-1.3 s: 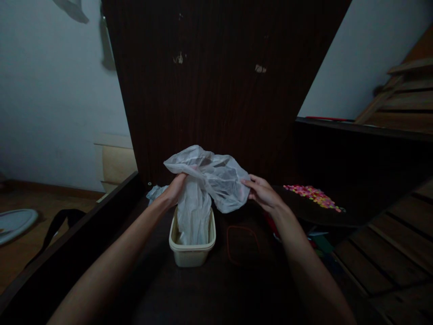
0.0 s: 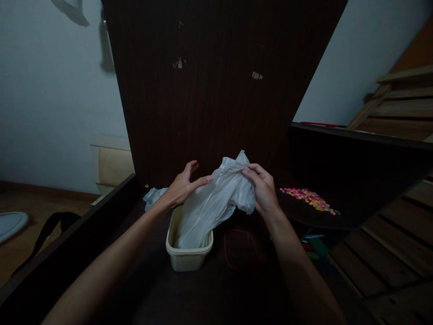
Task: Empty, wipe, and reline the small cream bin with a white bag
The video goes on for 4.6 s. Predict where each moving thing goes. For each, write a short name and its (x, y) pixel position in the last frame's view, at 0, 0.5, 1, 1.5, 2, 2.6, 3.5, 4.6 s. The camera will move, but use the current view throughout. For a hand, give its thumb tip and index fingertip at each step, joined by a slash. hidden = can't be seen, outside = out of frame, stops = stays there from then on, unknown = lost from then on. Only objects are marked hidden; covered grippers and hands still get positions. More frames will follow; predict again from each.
white plastic bin liner: (215, 199) (220, 200) (212, 216) (208, 227) (217, 220) (208, 221) (220, 242) (209, 245)
left hand: (210, 179)/(199, 162) (221, 210)/(222, 187) (222, 203)/(224, 187) (227, 218)/(228, 192) (219, 215)/(223, 210) (216, 211)/(222, 193) (206, 207)/(193, 205) (227, 252)/(219, 224)
right hand: (242, 169)/(244, 169) (245, 175)/(249, 172) (232, 217)/(213, 191) (231, 203)/(212, 184) (230, 200)/(228, 205) (230, 206)/(214, 186) (212, 201)/(210, 213) (205, 212)/(208, 210)

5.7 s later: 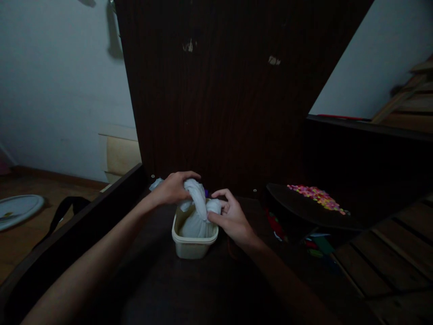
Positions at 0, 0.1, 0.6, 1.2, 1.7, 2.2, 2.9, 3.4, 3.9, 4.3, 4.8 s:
left hand: (194, 195)/(201, 182) (197, 192)/(199, 174) (203, 212)/(204, 177) (206, 192)/(189, 183) (202, 189)/(199, 197) (207, 185)/(193, 190) (208, 189)/(204, 187) (216, 210)/(216, 203) (212, 215)/(212, 214) (206, 212)/(210, 212) (204, 208)/(203, 204)
right hand: (204, 216)/(213, 199) (203, 213)/(214, 198) (204, 206)/(215, 196) (205, 209)/(214, 198) (207, 206)/(213, 196) (208, 207)/(213, 200) (212, 206)/(210, 202) (215, 208)/(209, 204) (214, 210)/(204, 204) (215, 211)/(209, 201) (214, 203)/(211, 194)

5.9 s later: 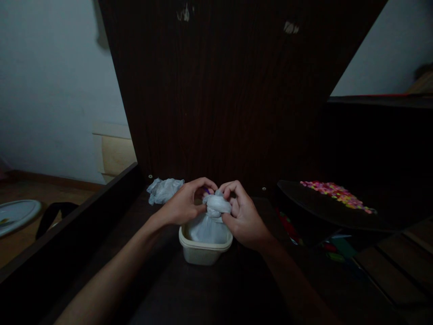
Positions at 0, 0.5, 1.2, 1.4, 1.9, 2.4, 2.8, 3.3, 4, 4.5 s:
left hand: (211, 208)/(218, 194) (208, 214)/(215, 192) (207, 212)/(215, 191) (211, 212)/(216, 198) (214, 215)/(215, 193) (217, 211)/(217, 197) (218, 204)/(219, 195) (220, 212)/(222, 191) (207, 185)/(213, 178) (214, 189)/(214, 191)
right hand: (224, 218)/(225, 200) (224, 207)/(228, 194) (216, 215)/(224, 202) (218, 214)/(225, 202) (221, 206)/(217, 192) (222, 202)/(221, 202) (222, 205)/(226, 197) (221, 202)/(227, 202) (223, 206)/(217, 206) (215, 206)/(213, 186)

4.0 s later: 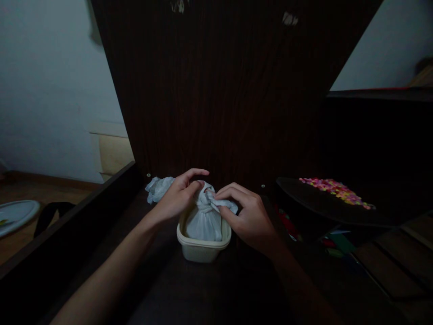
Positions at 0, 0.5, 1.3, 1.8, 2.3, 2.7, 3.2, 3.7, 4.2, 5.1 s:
white plastic bin liner: (206, 217) (208, 217) (213, 211) (215, 211) (215, 206) (216, 205) (214, 204) (216, 203) (215, 204) (217, 198)
left hand: (206, 183)/(211, 175) (212, 187)/(212, 189) (219, 212)/(218, 210) (224, 213)/(223, 209) (220, 202)/(219, 210) (225, 210)/(222, 210) (213, 200)/(212, 211) (221, 205)/(220, 205) (222, 203)/(218, 208) (222, 198)/(217, 171)
right hand: (221, 203)/(215, 204) (214, 203)/(211, 183) (229, 185)/(224, 182) (228, 197)/(219, 185) (224, 195)/(226, 163) (226, 192)/(224, 167) (225, 190)/(241, 175) (224, 187)/(227, 196) (239, 173)/(237, 182) (223, 175)/(223, 174)

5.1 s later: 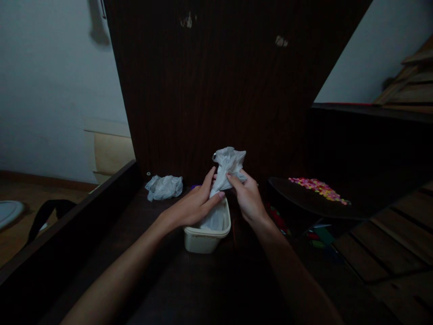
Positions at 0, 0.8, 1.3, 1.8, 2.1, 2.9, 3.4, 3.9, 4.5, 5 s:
white plastic bin liner: (218, 193) (220, 198) (222, 200) (218, 204) (218, 210) (236, 172) (244, 171) (236, 193) stops
small cream bin: (206, 227) (206, 227) (206, 227) (206, 227) (206, 227) (206, 227) (206, 227) (206, 227) (207, 218) (203, 227)
left hand: (223, 193)/(217, 169) (225, 203)/(221, 207) (225, 207)/(221, 208) (224, 205)/(216, 204) (222, 205)/(217, 202) (212, 179)/(211, 159) (202, 184)/(205, 182) (187, 206)/(189, 184) (188, 237)/(188, 194) (194, 263)/(193, 203)
right hand: (225, 173)/(223, 172) (235, 167)/(242, 164) (269, 152)/(262, 163) (248, 185)/(241, 166) (226, 200)/(207, 185) (250, 142)/(242, 139) (254, 155)/(252, 153) (245, 186)/(242, 182) (238, 194)/(235, 183) (204, 199)/(200, 195)

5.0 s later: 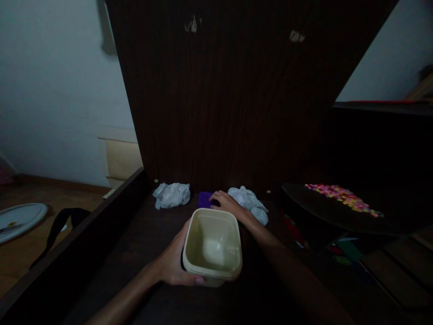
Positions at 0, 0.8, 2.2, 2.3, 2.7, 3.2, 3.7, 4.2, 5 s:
small cream bin: (212, 246) (215, 252) (214, 225) (212, 225) (210, 227) (210, 230) (210, 232) (215, 239) (215, 239)
folded purple cloth: (206, 198) (204, 197) (259, 242) (254, 258) (214, 258) (209, 257) (214, 247) (214, 240) hidden
left hand: (203, 287)/(201, 216) (200, 309)/(202, 221) (208, 247)/(200, 200) (207, 246)/(199, 201) (204, 243)/(196, 206) (204, 248)/(197, 210) (204, 252)/(197, 211) (209, 265)/(204, 220) (208, 250)/(201, 219)
right hand: (212, 208)/(208, 204) (209, 205)/(202, 202) (257, 209)/(252, 202) (250, 215)/(243, 209) (206, 238)/(196, 236) (205, 271)/(198, 250) (190, 285)/(205, 249) (187, 298)/(198, 235) (192, 277)/(187, 247)

